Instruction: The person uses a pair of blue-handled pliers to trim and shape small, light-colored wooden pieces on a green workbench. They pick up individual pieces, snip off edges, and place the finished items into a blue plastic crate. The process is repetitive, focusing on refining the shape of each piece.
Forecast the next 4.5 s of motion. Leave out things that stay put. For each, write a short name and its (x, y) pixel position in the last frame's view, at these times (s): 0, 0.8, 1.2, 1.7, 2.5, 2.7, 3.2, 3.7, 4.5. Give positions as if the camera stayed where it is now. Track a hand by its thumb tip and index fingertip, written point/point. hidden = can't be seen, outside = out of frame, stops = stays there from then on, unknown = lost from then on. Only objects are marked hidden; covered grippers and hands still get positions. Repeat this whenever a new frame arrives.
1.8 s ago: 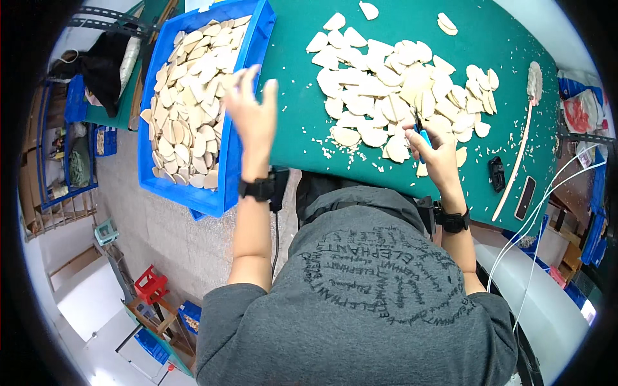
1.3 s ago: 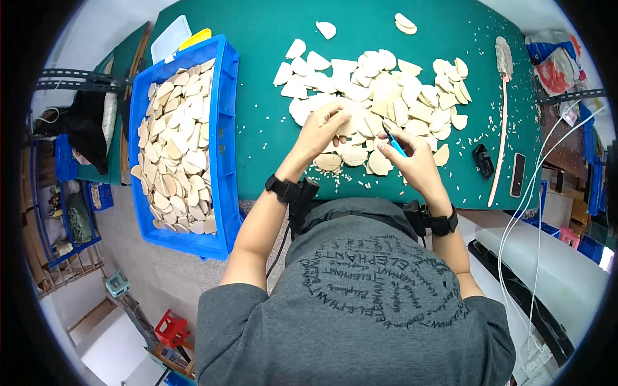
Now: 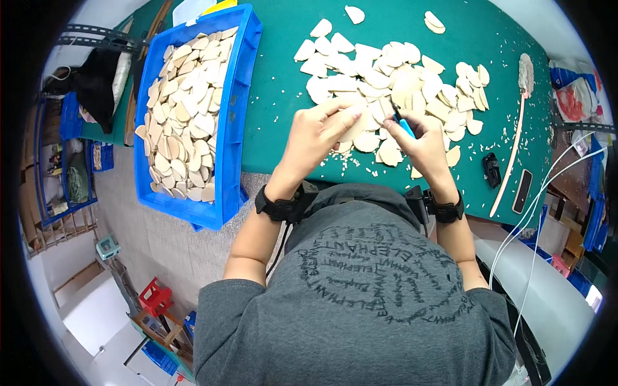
half-round wooden piece: hidden hidden hidden hidden (347, 100) (351, 105) (367, 114) (362, 117) hidden
left hand: (350, 112)/(350, 107) (364, 112)/(361, 105) (368, 113)/(370, 101) (368, 117)/(368, 102) (350, 105)/(341, 88) (361, 108)/(358, 100) (374, 120)/(373, 106) (370, 121)/(368, 109) (346, 93)/(346, 77)

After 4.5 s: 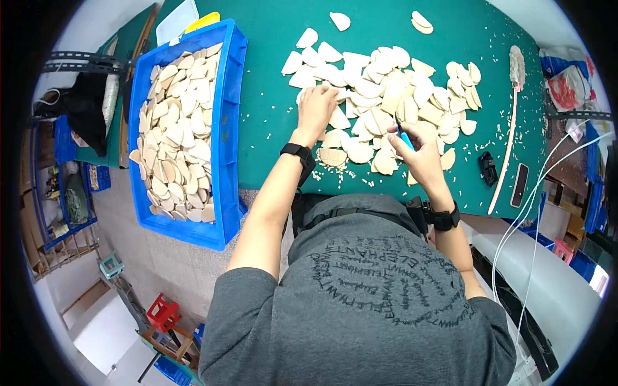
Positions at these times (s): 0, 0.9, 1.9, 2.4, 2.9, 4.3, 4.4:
blue-handled pliers: (404, 136) (391, 147) (392, 147) (401, 139) (399, 140) (385, 162) (385, 162)
half-round wooden piece: (315, 96) (351, 138) (353, 145) (347, 157) (334, 166) (353, 159) (353, 159)
left hand: (336, 104)/(335, 88) (358, 138)/(347, 108) (360, 149)/(358, 126) (350, 149)/(356, 123) (326, 141)/(334, 158) (352, 151)/(348, 145) (352, 152)/(348, 145)
right hand: (390, 138)/(390, 134) (377, 152)/(374, 142) (382, 153)/(378, 146) (383, 146)/(381, 142) (382, 146)/(381, 142) (371, 169)/(376, 144) (371, 169)/(376, 144)

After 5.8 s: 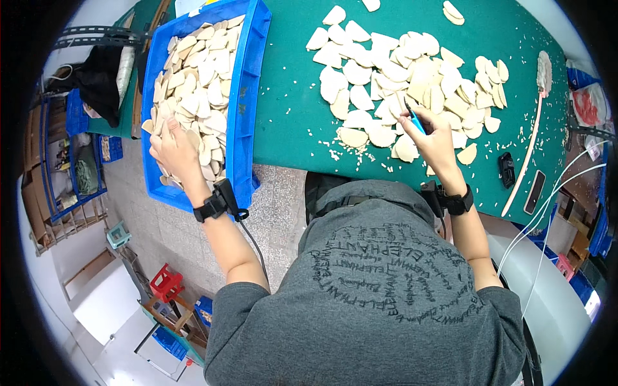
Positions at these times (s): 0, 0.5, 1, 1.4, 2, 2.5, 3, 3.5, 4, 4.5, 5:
blue-handled pliers: (415, 121) (413, 127) (411, 124) (413, 124) (421, 124) (396, 118) (409, 125) (407, 131) (411, 136) (420, 129) (419, 133)
half-round wooden piece: (330, 91) (334, 84) (375, 108) (378, 114) (372, 127) (216, 128) hidden hidden hidden hidden hidden
half-round wooden piece: (340, 104) (340, 104) (340, 104) (340, 104) (340, 104) (340, 104) (341, 104) (370, 127) (374, 137) (326, 137) hidden
left hand: (179, 114)/(178, 121) (344, 87)/(333, 78) (377, 106)/(369, 90) (380, 112)/(370, 93) (374, 116)/(372, 101) (214, 120)/(219, 129) (351, 110)/(334, 95) (378, 123)/(380, 117) (382, 132)/(381, 121) (325, 111)/(323, 128) (333, 131)/(328, 118)
right hand: (402, 122)/(403, 116) (398, 128)/(401, 120) (393, 126)/(402, 110) (396, 127)/(403, 113) (402, 124)/(404, 119) (388, 121)/(391, 114) (396, 125)/(400, 119) (390, 137)/(393, 120) (398, 142)/(399, 128) (407, 132)/(406, 124) (407, 136)/(407, 128)

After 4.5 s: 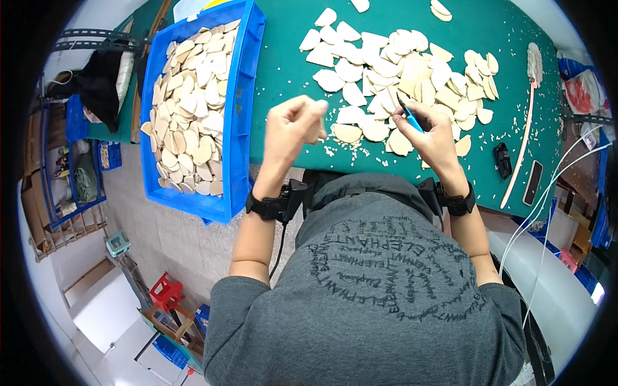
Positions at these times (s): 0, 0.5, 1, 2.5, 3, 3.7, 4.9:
blue-handled pliers: (410, 118) (411, 123) (402, 129) (396, 121) (408, 107) (428, 100) (400, 122)
half-round wooden piece: (347, 133) (347, 133) (340, 124) (353, 110) (365, 117) hidden hidden
half-round wooden piece: (351, 116) (351, 116) (351, 116) (351, 116) (351, 116) (351, 116) (359, 104)
left hand: (317, 102)/(316, 119) (327, 127)/(322, 115) (338, 116)/(338, 116) (362, 106)/(340, 97) (364, 107)/(364, 99) (278, 98)/(269, 91) (360, 99)/(361, 88)
right hand: (398, 121)/(396, 114) (399, 126)/(399, 119) (391, 132)/(391, 124) (383, 122)/(385, 110) (385, 116)/(382, 99) (414, 99)/(405, 95) (382, 122)/(389, 104)

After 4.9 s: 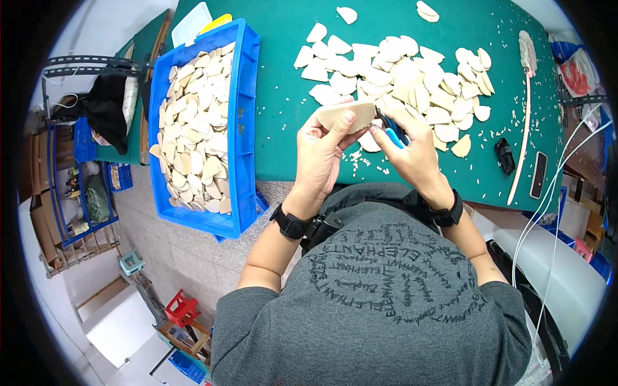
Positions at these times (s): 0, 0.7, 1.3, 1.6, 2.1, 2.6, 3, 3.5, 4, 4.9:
blue-handled pliers: (391, 129) (401, 114) (436, 103) (431, 118) (399, 124) (390, 133) (392, 134) (391, 133) (390, 134) (429, 136)
half-round wooden piece: (364, 134) (364, 134) (364, 134) (373, 136) (344, 106) (349, 133) (351, 136) (351, 135) (352, 136) hidden
left hand: (348, 112)/(350, 101) (345, 114)/(353, 109) (278, 118)/(266, 114) (374, 147)/(370, 131) (342, 116)/(337, 107) (352, 128)/(352, 105) (359, 134)/(360, 114) (362, 135)/(362, 113) (360, 137)/(361, 115) (193, 137)/(187, 137)
right hand: (373, 131)/(378, 113) (378, 122)/(376, 115) (420, 98)/(416, 98) (416, 116)/(414, 114) (383, 130)/(384, 124) (375, 138)/(375, 128) (376, 141)/(375, 125) (378, 143)/(376, 123) (378, 143)/(376, 127) (415, 136)/(414, 131)

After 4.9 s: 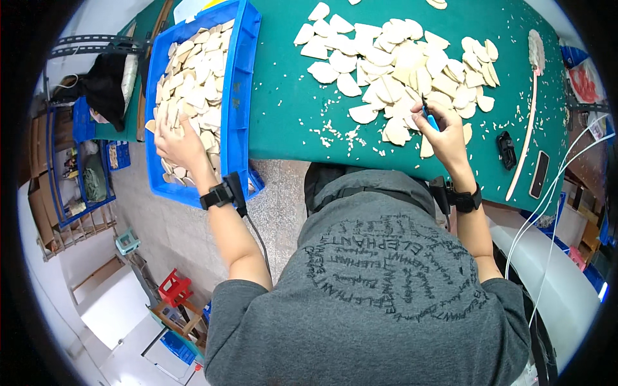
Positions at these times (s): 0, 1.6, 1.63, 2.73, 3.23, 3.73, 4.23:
blue-handled pliers: (429, 118) (381, 117) (380, 117) (385, 120) (445, 128) (440, 130) (427, 124)
half-round wooden piece: (363, 114) (331, 112) (329, 112) (285, 116) hidden hidden hidden
left hand: (188, 108)/(182, 109) (334, 111)/(338, 98) (332, 110)/(336, 98) (303, 107)/(303, 112) (312, 78)/(314, 63) (392, 99)/(393, 91) (405, 112)/(406, 99)
right hand: (414, 116)/(413, 111) (368, 121)/(372, 102) (367, 121)/(371, 101) (368, 120)/(371, 113) (431, 125)/(433, 119) (428, 130)/(431, 119) (415, 128)/(415, 109)

